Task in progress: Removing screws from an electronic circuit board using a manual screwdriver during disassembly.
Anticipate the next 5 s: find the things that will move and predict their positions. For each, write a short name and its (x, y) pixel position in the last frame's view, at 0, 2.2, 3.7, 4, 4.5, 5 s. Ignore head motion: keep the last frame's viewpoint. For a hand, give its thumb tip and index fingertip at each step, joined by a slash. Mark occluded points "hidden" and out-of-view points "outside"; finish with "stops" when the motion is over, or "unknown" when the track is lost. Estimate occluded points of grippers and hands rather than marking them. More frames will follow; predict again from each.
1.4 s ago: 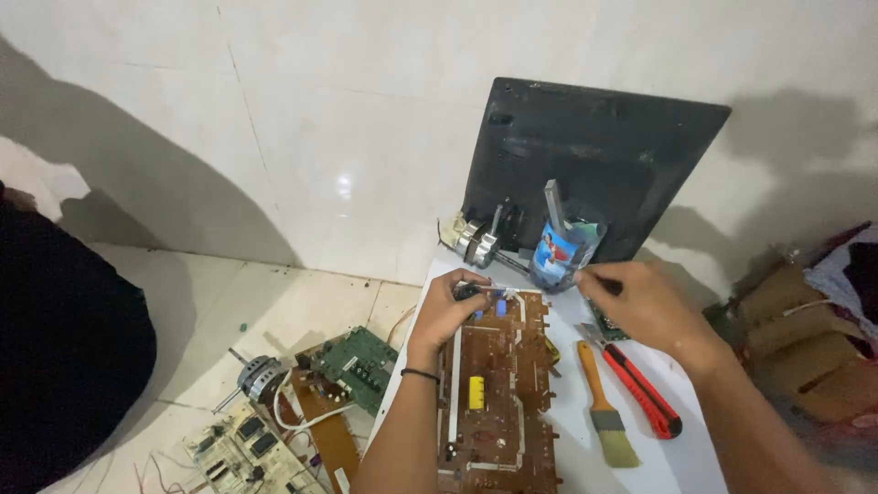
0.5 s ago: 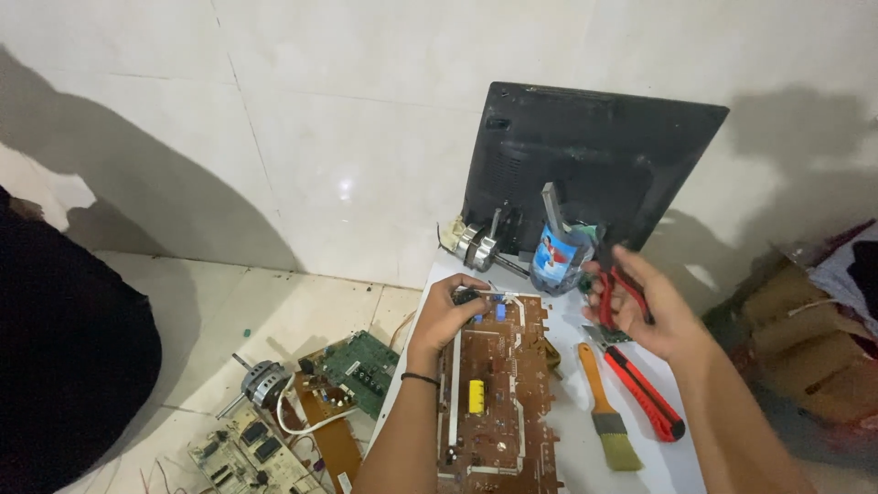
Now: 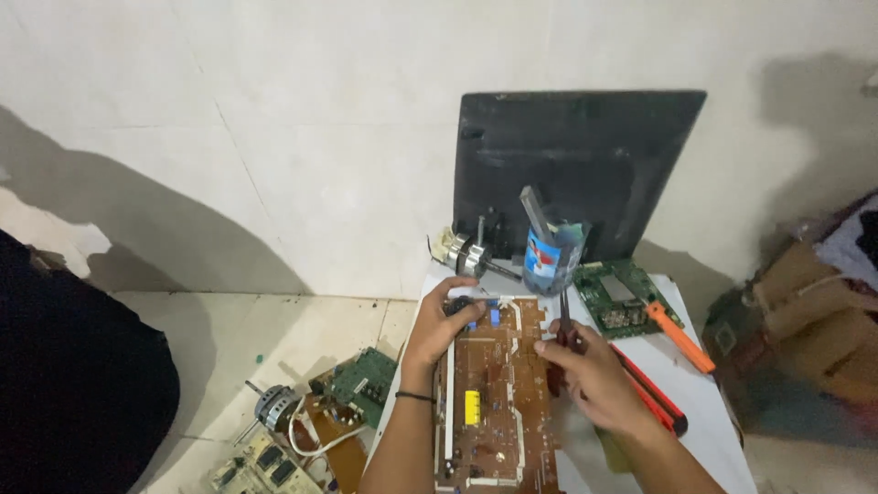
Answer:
large brown circuit board: (497, 428) (511, 430) (501, 414) (499, 414) (485, 400) (487, 405)
red-handled pliers: (567, 338) (575, 339) (582, 347) (586, 344) (543, 364) (536, 382)
left hand: (481, 304)/(479, 285) outside (464, 336)/(434, 322) (460, 340)/(431, 324) (441, 331)/(413, 320) (452, 342)/(422, 321)
right hand: (537, 343)/(550, 341) (548, 342)/(557, 327) (596, 323)/(566, 328) (592, 324)/(577, 320) (535, 377)/(528, 341) (524, 392)/(530, 371)

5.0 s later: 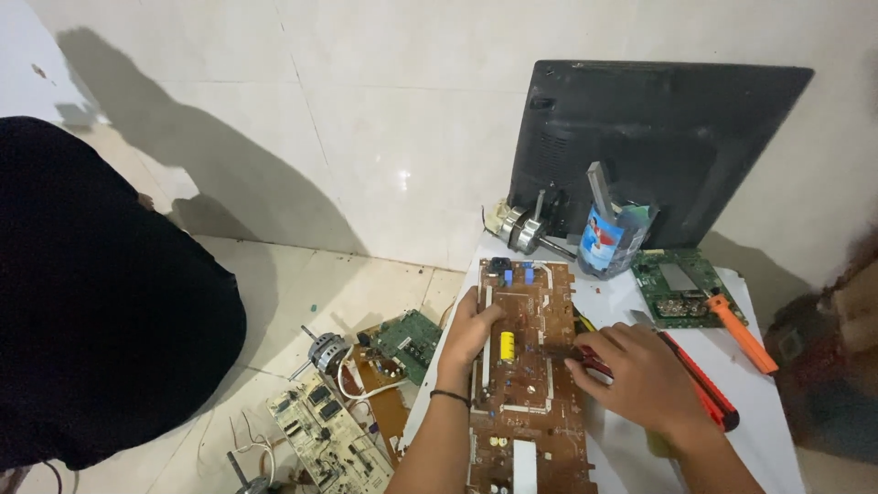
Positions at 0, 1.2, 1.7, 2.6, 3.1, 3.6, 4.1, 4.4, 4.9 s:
red-handled pliers: (584, 357) (574, 362) (557, 359) (569, 370) (552, 360) (611, 312) (663, 233) (646, 226) (653, 214)
left hand: (502, 310)/(473, 287) (519, 313)/(489, 285) (518, 316)/(486, 293) (516, 314)/(484, 289) (514, 318)/(499, 296) (513, 316)/(496, 302) (514, 317)/(483, 294) (517, 316)/(484, 292) (514, 310)/(498, 294)
right hand: (570, 364)/(579, 346) (563, 380)/(569, 356) (595, 362)/(604, 392) (555, 378)/(565, 358) (572, 368)/(588, 389) (583, 320)/(585, 321) (641, 227)/(651, 240) (639, 228)/(652, 237) (644, 220)/(676, 224)

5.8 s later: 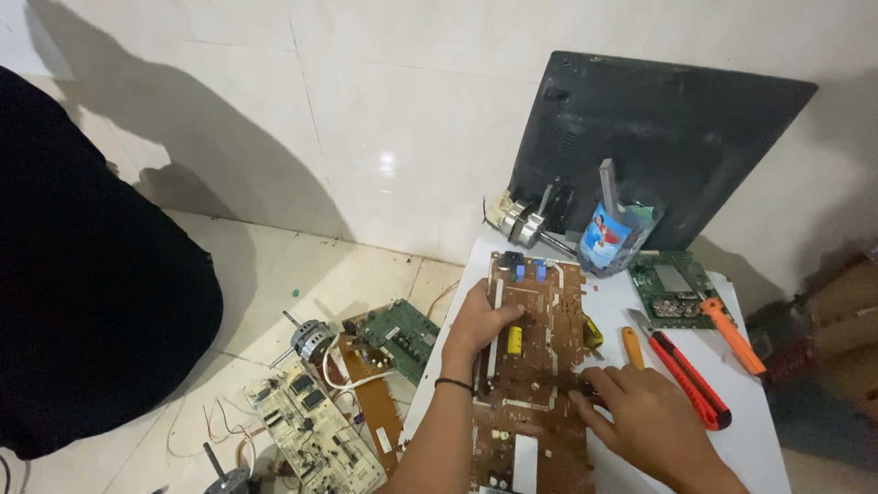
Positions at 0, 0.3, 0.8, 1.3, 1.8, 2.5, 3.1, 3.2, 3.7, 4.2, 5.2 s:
red-handled pliers: (587, 390) (586, 385) (582, 388) (572, 381) (568, 371) (552, 363) (568, 385) (565, 380) (562, 359) (671, 227) (637, 311)
left hand: (523, 306)/(503, 284) (524, 304)/(493, 277) (524, 305)/(481, 277) (523, 307)/(504, 280) (521, 303)/(494, 278) (521, 308)/(505, 291) (519, 307)/(496, 283) (519, 307)/(498, 287) (522, 307)/(499, 285) (520, 305)/(503, 287) (520, 301)/(481, 273)
right hand: (575, 402)/(589, 381) (573, 396)/(591, 388) (567, 396)/(585, 394) (566, 399)/(576, 387) (599, 395)/(566, 371) (559, 369)/(570, 377) (563, 399)/(575, 389) (561, 397)/(572, 383) (560, 359)/(565, 367) (658, 226)/(683, 235) (614, 324)/(613, 306)

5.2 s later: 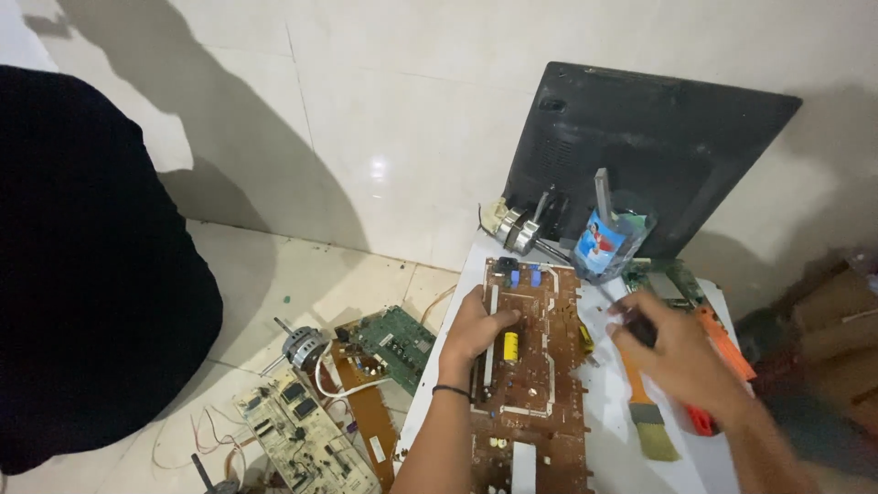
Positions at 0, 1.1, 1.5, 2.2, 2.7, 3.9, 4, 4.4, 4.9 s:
red-handled pliers: (635, 322) (606, 386) (592, 386) (581, 388) (578, 384) (609, 380) (609, 379) (610, 370) (561, 362)
left hand: (519, 311)/(480, 283) (516, 310)/(472, 286) (516, 312)/(478, 286) (517, 310)/(485, 288) (518, 310)/(499, 293) (525, 312)/(487, 285) (530, 311)/(480, 285) (518, 302)/(482, 285) (505, 299)/(481, 283)
right hand: (613, 336)/(611, 317) (589, 395)/(593, 370) (576, 394)/(597, 384) (570, 402)/(602, 385) (568, 393)/(604, 389) (590, 382)/(604, 380) (589, 379)/(609, 385) (597, 371)/(606, 357) (551, 382)/(573, 353)

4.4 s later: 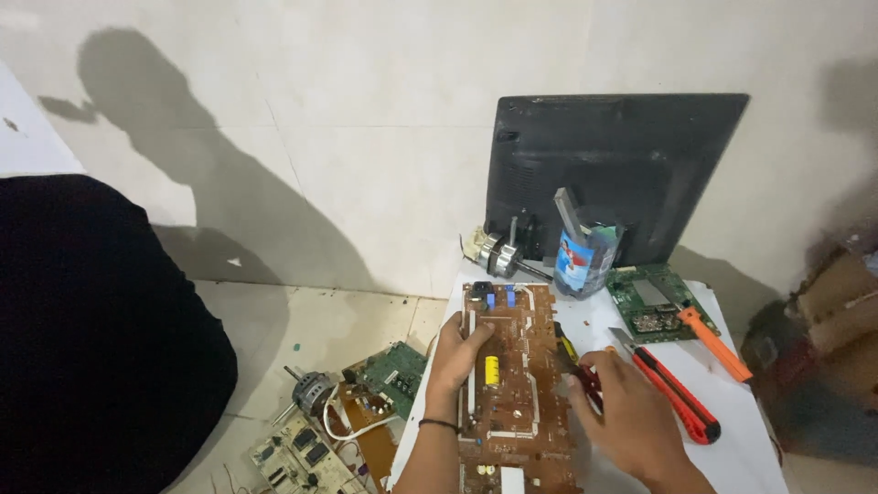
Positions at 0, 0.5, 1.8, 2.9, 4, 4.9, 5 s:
large brown circuit board: (516, 398) (520, 393) (528, 396) (524, 397) (531, 397) (531, 487) (529, 484)
red-handled pliers: (587, 381) (539, 378) (523, 364) (517, 369) (522, 365) (517, 440) (513, 443)
left hand: (492, 323)/(463, 310) (482, 322)/(463, 309) (485, 336)/(473, 335) (492, 335)/(473, 325) (509, 358)/(462, 324) (350, 336)/(357, 328) (331, 339)/(339, 327)
right hand: (573, 384)/(584, 369) (531, 400)/(552, 368) (531, 376)/(547, 402) (515, 383)/(533, 342) (543, 392)/(548, 402) (550, 483)/(502, 421) (541, 478)/(500, 425)

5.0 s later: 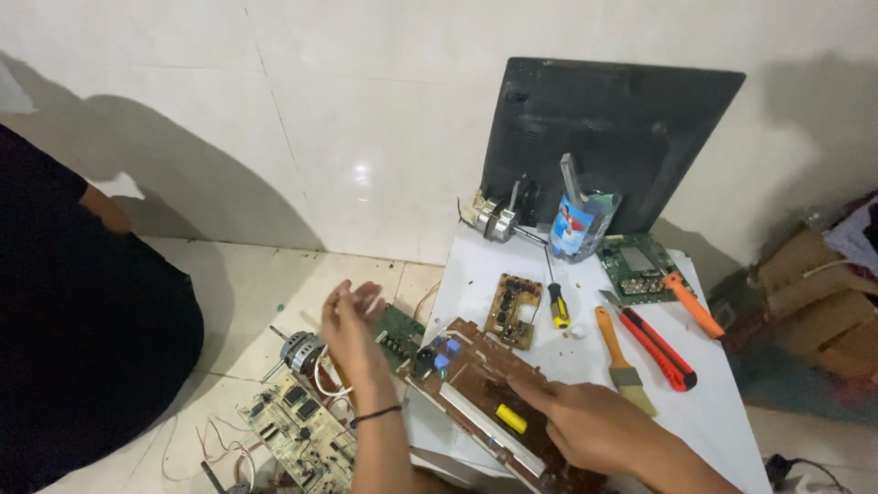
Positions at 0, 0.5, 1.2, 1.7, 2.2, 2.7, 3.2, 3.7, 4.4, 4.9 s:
large brown circuit board: (538, 428) (536, 391) (534, 384) (534, 383) (534, 383) (533, 384) (535, 381) (537, 379) stops
red-handled pliers: (523, 392) (523, 368) (515, 356) (507, 355) (509, 351) (510, 353) (505, 337) (508, 326) (619, 230) (637, 255)
left hand: (344, 295)/(350, 283) (556, 426)/(554, 420) (622, 475)/(589, 405) (607, 462)/(585, 409) (608, 463)/(585, 395) (614, 464)/(592, 415) (610, 457)/(582, 394) (609, 460)/(584, 395) (613, 455)/(585, 400) (617, 453)/(583, 402)
right hand: (550, 422)/(509, 377) (555, 391)/(509, 350) (523, 376)/(539, 375) (548, 377)/(501, 339) (516, 360)/(495, 329) (515, 368)/(507, 335) (510, 346)/(529, 353) (504, 328)/(498, 326) (623, 207)/(595, 224) (639, 229)/(609, 236)

